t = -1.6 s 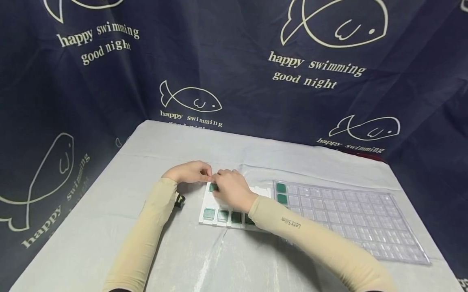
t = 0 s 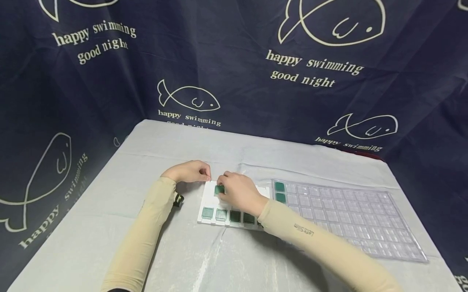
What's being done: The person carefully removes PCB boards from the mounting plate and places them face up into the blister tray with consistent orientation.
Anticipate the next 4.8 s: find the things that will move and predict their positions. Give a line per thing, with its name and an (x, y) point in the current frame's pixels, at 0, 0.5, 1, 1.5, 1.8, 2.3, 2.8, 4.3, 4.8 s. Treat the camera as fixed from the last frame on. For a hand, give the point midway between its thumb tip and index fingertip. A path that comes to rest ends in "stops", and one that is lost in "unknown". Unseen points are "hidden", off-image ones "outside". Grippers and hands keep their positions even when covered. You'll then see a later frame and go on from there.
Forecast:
green square PCB: (219, 190) (231, 193) (242, 199) (255, 202) (264, 203) (281, 213) (295, 221) (291, 231) (285, 237)
right hand: (224, 191) (235, 193) (246, 200) (259, 205) (268, 206) (283, 215) (299, 223) (295, 233) (290, 239)

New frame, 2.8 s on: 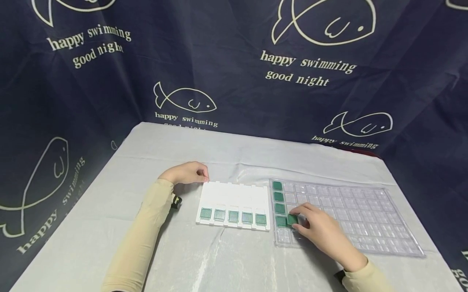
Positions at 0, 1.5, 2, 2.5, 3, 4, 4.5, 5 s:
green square PCB: (292, 220) (288, 230) (283, 236) (283, 235) (283, 236) (283, 236) hidden hidden
right hand: (296, 221) (293, 232) (287, 237) (286, 237) (286, 237) (281, 227) (266, 220) (264, 221)

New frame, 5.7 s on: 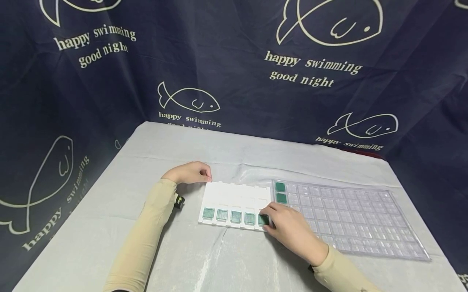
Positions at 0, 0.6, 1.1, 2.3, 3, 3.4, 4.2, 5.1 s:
green square PCB: (264, 219) (264, 219) (265, 220) (271, 223) (279, 231) (282, 232) stops
right hand: (267, 222) (267, 222) (268, 222) (274, 227) (281, 232) (285, 233) stops

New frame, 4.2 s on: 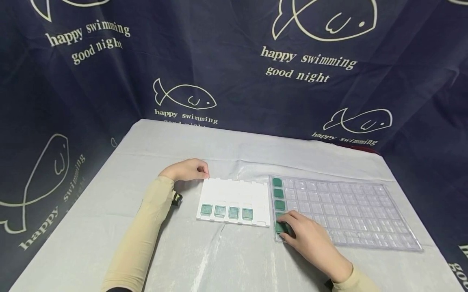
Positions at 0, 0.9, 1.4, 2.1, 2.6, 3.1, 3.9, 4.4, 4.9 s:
green square PCB: (281, 228) (281, 227) (283, 228) (285, 231) (297, 232) (299, 232) (297, 232) hidden hidden
right hand: (284, 229) (285, 228) (286, 230) (288, 233) (300, 234) (302, 234) (301, 235) (293, 224) (263, 215)

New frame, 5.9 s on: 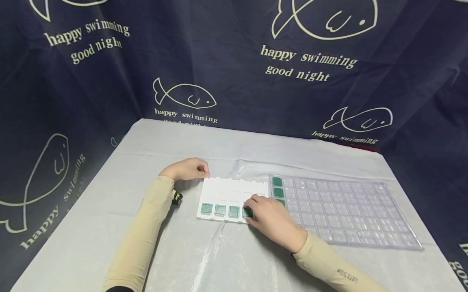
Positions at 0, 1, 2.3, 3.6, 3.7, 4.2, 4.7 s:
green square PCB: (248, 213) (248, 212) (254, 214) (261, 215) (261, 215) (262, 217) (270, 215)
right hand: (251, 215) (250, 215) (257, 216) (264, 217) (265, 218) (266, 218) (273, 218)

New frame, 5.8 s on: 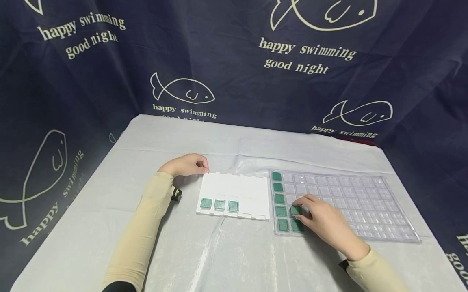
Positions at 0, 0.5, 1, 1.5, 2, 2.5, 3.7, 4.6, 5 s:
right hand: (299, 213) (299, 213) (299, 213) (299, 214) (297, 214) (275, 207) (238, 210) stops

